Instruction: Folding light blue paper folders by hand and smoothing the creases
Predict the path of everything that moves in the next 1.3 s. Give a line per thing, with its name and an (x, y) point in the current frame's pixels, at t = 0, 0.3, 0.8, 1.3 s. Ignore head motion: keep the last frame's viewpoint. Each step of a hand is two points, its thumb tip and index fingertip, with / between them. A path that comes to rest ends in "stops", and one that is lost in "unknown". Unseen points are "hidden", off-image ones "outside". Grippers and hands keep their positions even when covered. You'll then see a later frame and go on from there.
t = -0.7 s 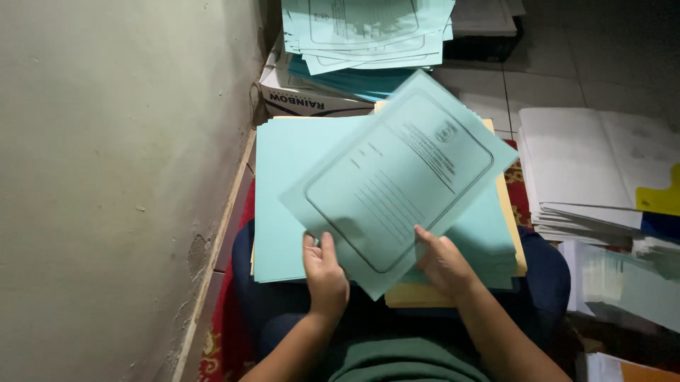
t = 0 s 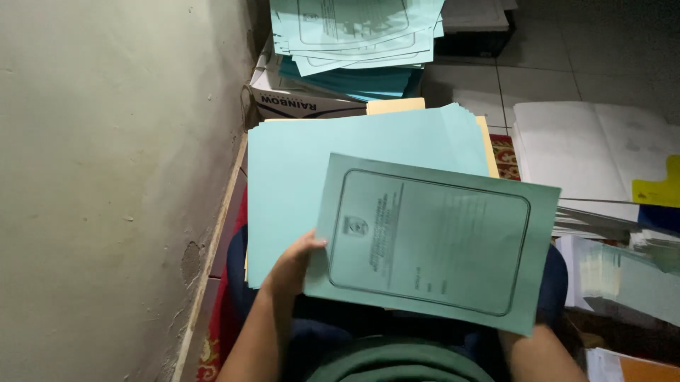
light blue printed paper folder: (430, 242) (427, 269) (420, 196) (379, 56)
left hand: (327, 243)/(343, 230) (331, 262)/(341, 242) (325, 217)/(308, 204) (349, 228)/(353, 224)
right hand: (485, 234)/(447, 222) (510, 227)/(474, 217) (454, 254)/(454, 277) (406, 94)/(401, 96)

